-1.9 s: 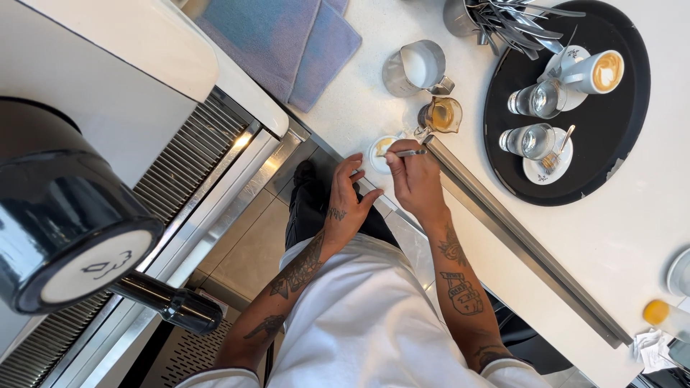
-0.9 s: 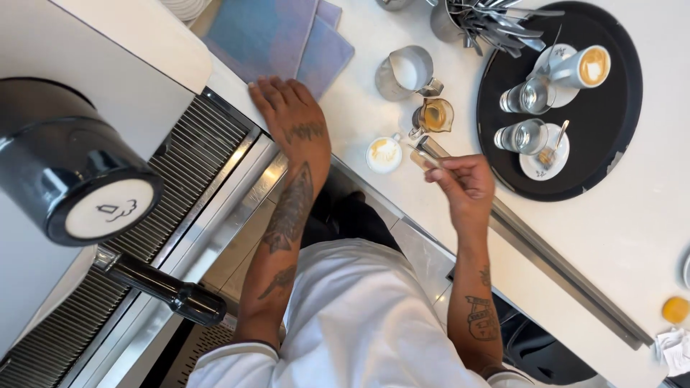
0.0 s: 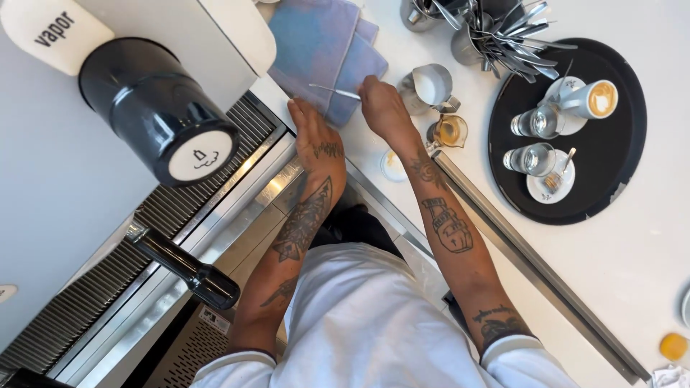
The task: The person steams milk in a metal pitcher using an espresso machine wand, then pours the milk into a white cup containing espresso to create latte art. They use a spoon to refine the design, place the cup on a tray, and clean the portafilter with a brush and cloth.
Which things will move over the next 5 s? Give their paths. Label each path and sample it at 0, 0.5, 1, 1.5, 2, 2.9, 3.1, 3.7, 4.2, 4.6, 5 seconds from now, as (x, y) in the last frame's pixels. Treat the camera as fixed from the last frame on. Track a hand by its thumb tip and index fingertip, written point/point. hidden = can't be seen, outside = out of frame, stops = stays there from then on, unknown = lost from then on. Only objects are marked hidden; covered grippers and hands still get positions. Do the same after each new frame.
thin metal latte art pen: (336, 92) (336, 98) (331, 68) (342, 76) stops
small white espresso cup: (392, 165) (392, 165) (392, 165) (397, 166) (465, 195) (590, 170) (585, 169) (577, 181) (575, 182) (575, 182) hidden
left hand: (323, 145)/(312, 127) (334, 131)/(322, 102) (344, 142)/(338, 129) (334, 221)/(316, 228) (347, 234)/(330, 238) (368, 245)/(354, 253) (367, 247)/(352, 255) (383, 247)/(369, 256) (383, 272)/(371, 281) (332, 335)/(322, 346) outside
right hand: (359, 87)/(370, 100) (354, 101)/(345, 99) (347, 82)/(345, 60) (397, 186)/(395, 138) (460, 219)/(478, 167) (580, 193)/(611, 154) (576, 191)/(604, 154) (566, 204)/(592, 167) (599, 211)/(645, 166) (418, 310)/(415, 308) outside

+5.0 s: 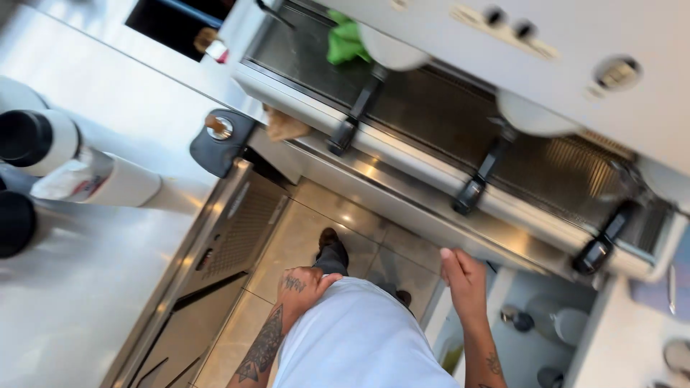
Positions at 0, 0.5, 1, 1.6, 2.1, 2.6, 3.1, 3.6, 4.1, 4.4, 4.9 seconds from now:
black-handled portafilter: (482, 175) (477, 146) (468, 123) (445, 121) (358, 113) (218, 57) outside outside outside outside outside
red-handled brush: (215, 48) (215, 48) (215, 48) (215, 48) (215, 48) (215, 48) (215, 48) (215, 48) (215, 48) (215, 48) outside
left hand: (339, 277)/(313, 290) (270, 238)/(256, 262) (315, 251)/(302, 275) (322, 273)/(312, 298) (268, 255)/(258, 280) (160, 222)/(139, 245) (48, 153)/(21, 180) outside outside/(109, 12) outside outside/(128, 5)
right hand: (444, 251)/(452, 279) (473, 130)/(461, 148) (449, 105)/(442, 132) (403, 132)/(411, 142) (326, 126)/(329, 131) (186, 84)/(198, 94) outside outside outside outside (176, 3)/outside

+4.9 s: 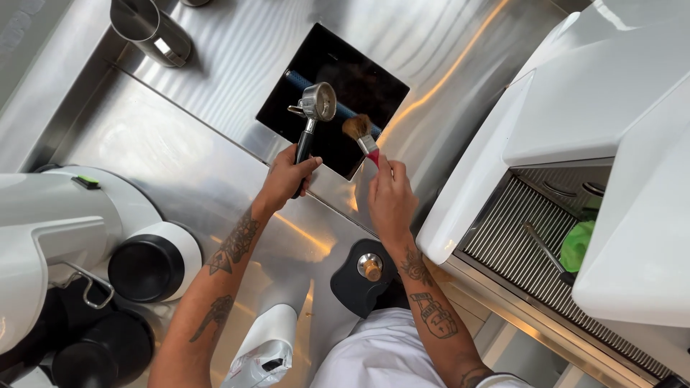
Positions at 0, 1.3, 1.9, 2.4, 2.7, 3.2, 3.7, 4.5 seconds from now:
black-handled portafilter: (309, 127) (286, 122) (279, 135) (295, 163) (312, 181) (296, 177) (287, 170) (314, 156)
red-handled brush: (369, 145) (336, 132) (332, 131) (329, 189) stops
brown cloth: hidden hidden hidden hidden (433, 268) (393, 257) (397, 161) (345, 137)
left hand: (322, 162)/(313, 165) (285, 159)/(277, 159) (285, 175)/(282, 176) (305, 203)/(302, 204) (321, 218)/(314, 222) (310, 211)/(301, 217) (299, 208)/(291, 212) (301, 191)/(291, 193)
right hand: (380, 177)/(381, 161) (340, 131)/(352, 146) (340, 154)/(345, 154) (394, 264)/(395, 241) (432, 278)/(443, 262) (414, 263)/(413, 244) (376, 181)/(378, 167) (334, 155)/(339, 161)

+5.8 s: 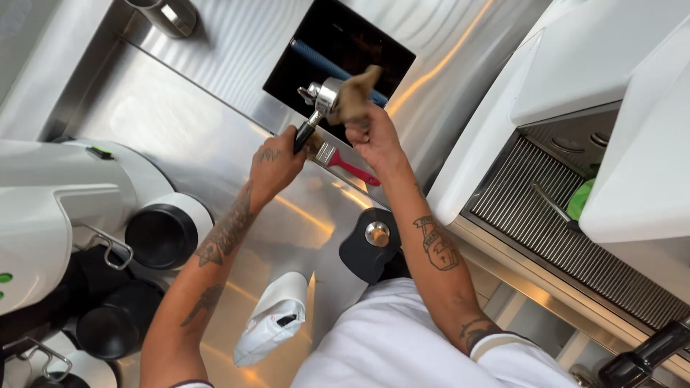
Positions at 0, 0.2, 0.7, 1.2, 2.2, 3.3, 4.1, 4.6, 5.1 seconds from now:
black-handled portafilter: (315, 116) (317, 122) (298, 136) (264, 131) (302, 172) outside outside outside outside
brown cloth: (356, 95) (417, 115) (400, 130) (317, 56) (415, 149) stops
left hand: (307, 151)/(297, 151) (316, 165)/(309, 165) (309, 175)/(301, 176) (279, 164)/(260, 170) (318, 221)/(311, 230) outside outside outside outside
right hand: (353, 108)/(353, 114) (416, 116)/(401, 122) (374, 134)/(402, 113) (314, 59)/(309, 36) (373, 191)/(380, 155) outside outside outside outside

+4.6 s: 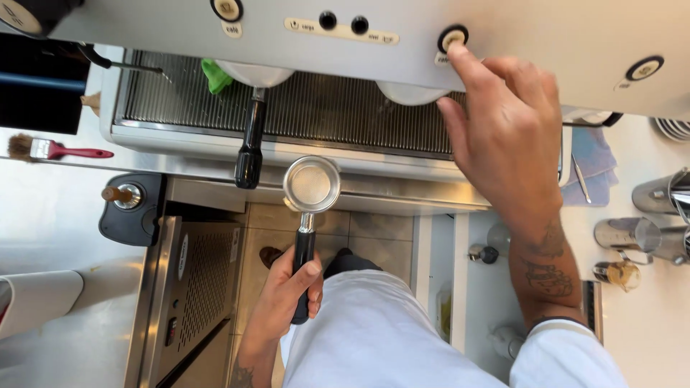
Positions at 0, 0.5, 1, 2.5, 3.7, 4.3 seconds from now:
black-handled portafilter: (307, 224) (384, 232) (391, 174) (394, 153) (389, 156) (389, 156)
small glass espresso jug: (619, 275) (619, 275) (619, 275) (619, 275) (655, 285) (572, 318)
left hand: (320, 263)/(316, 275) (364, 252)/(380, 284) (338, 289)/(331, 309) (404, 197)/(388, 149) (442, 298)/(437, 292) (365, 370)/(362, 357)
right hand: (444, 100)/(455, 58) (386, 260)/(352, 239) (369, 191)/(379, 201) (415, 126)/(374, 154) (631, 286)/(663, 283) (555, 329)/(583, 300)

